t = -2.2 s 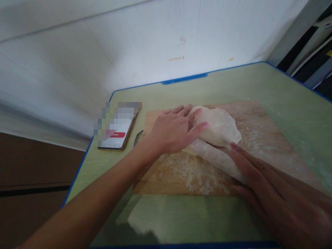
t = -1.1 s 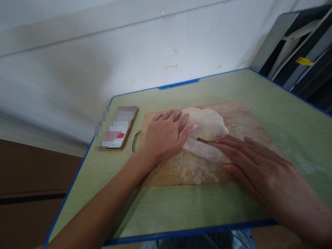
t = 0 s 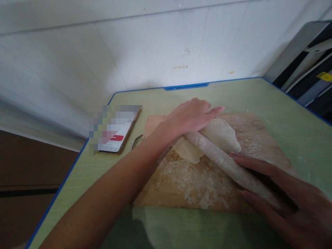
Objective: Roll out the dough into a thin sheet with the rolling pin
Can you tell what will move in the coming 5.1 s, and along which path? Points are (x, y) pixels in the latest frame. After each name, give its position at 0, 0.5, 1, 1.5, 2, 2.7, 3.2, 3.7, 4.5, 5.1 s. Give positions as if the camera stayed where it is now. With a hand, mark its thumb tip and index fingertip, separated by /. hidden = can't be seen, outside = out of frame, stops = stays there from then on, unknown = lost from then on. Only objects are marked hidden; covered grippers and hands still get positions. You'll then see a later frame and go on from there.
floured wooden rolling pin: (220, 159) (222, 163) (205, 169) (209, 151) (195, 147) (184, 143) (163, 146) (180, 151) (189, 158) (183, 154)
left hand: (226, 108)/(206, 123) (216, 114)/(199, 122) (189, 167)/(181, 137) (187, 184)/(208, 164) (201, 212)/(216, 188) (210, 223)/(222, 193) (199, 202)/(208, 185) (202, 220)/(209, 205) outside/(221, 226) (204, 247)/(221, 215)
right hand: (246, 187)/(237, 160) (248, 193)/(235, 164) (261, 194)/(240, 171) (228, 139)/(214, 119) (183, 118)/(175, 110) (151, 117)/(149, 105) (108, 120)/(118, 121) (154, 118)/(151, 109) (170, 123)/(161, 113) (148, 121)/(144, 108)

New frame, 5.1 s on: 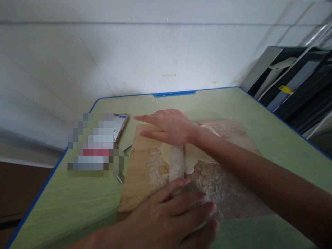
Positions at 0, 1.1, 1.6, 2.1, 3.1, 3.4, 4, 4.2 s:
floured wooden rolling pin: (177, 166) (174, 166) (174, 167) (171, 166) (168, 170) (163, 181) (176, 172) (184, 172)
left hand: outside/(218, 228) outside/(224, 229) outside/(226, 228) outside/(225, 226) outside/(226, 224) outside/(220, 226) outside/(209, 238) outside/(211, 242)
right hand: (139, 132)/(133, 117) (132, 123)/(134, 108) (146, 117)/(146, 113) (146, 122)/(145, 117) (133, 123)/(134, 120) (112, 132)/(123, 123) (159, 124)/(158, 120) (179, 125)/(169, 115)

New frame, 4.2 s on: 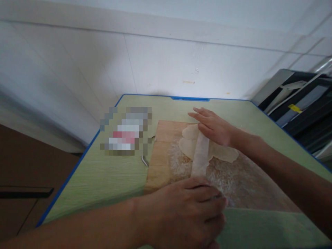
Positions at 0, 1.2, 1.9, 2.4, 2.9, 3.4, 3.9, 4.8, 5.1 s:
floured wooden rolling pin: (200, 163) (187, 156) (191, 158) (199, 159) (192, 155) (180, 159) (191, 155) (205, 157) (210, 163)
left hand: outside/(223, 221) outside/(224, 215) outside/(227, 216) (214, 243)/(211, 217) (217, 240)/(215, 213) (214, 233)/(212, 213) (203, 233)/(216, 225) (185, 170)/(195, 149) (189, 172)/(199, 153)
right hand: (197, 124)/(187, 115) (159, 116)/(152, 104) (173, 122)/(169, 122) (205, 123)/(197, 118) (178, 116)/(172, 117) (142, 120)/(147, 119) (185, 121)/(183, 125) (226, 157)/(222, 144) (236, 174)/(233, 150)

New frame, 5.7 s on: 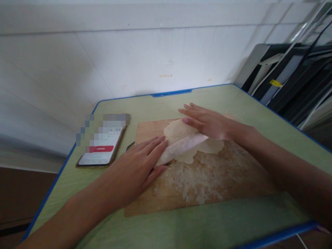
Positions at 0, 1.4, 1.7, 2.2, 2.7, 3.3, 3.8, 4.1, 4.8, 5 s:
floured wooden rolling pin: (177, 149) (190, 163) (188, 165) (190, 153) (194, 132) (199, 142) (200, 150) (202, 156) (205, 161) (206, 162)
left hand: (166, 164)/(169, 143) (174, 175)/(178, 153) (174, 174)/(177, 154) (168, 162)/(165, 144) (182, 122)/(177, 118) (183, 138)/(175, 124) (185, 167)/(177, 134) (189, 188)/(184, 141) (190, 206)/(187, 153) (187, 197)/(187, 146)
right hand: (182, 122)/(176, 115) (203, 171)/(196, 140) (204, 170)/(197, 141) (219, 154)/(213, 145) (216, 125)/(204, 113) (224, 141)/(209, 125) (226, 159)/(216, 135) (229, 172)/(221, 141) (231, 178)/(228, 145) (233, 175)/(230, 142)

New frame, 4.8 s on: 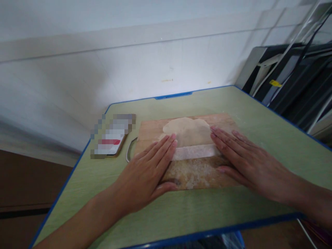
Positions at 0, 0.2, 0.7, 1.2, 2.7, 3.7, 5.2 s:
floured wooden rolling pin: (193, 151) (192, 152) (185, 152) (188, 149) stops
left hand: (179, 189)/(178, 145) (176, 181)/(177, 138) (155, 122)/(178, 123) (164, 121)/(159, 136) (166, 128)/(157, 133) (166, 144)/(155, 142) (168, 141)/(161, 140)
right hand: (219, 169)/(214, 138) (220, 167)/(215, 136) (207, 154)/(197, 136) (209, 125)/(223, 142) (205, 127)/(212, 132) (204, 129)/(210, 134) (203, 130)/(209, 135)

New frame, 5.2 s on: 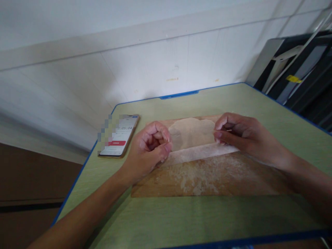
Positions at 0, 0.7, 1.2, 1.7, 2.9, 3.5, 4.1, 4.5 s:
floured wooden rolling pin: (195, 153) (195, 153) (197, 153) (194, 142) (180, 126) (199, 145) (221, 165) (234, 175)
flat sheet of pale dough: (191, 134) (191, 134) (191, 134) (191, 134) (185, 132) (193, 122) (208, 101) (213, 129)
left hand: (174, 145)/(167, 143) (172, 145)/(167, 145) (177, 161)/(173, 157) (184, 145)/(178, 132) (173, 116)/(172, 118) unknown
right hand: (212, 132)/(219, 137) (213, 133)/(218, 138) (214, 155)/(216, 151) (208, 137)/(202, 124) (195, 129)/(200, 123) (231, 123)/(221, 126) (249, 127)/(237, 135) (242, 130)/(235, 138)

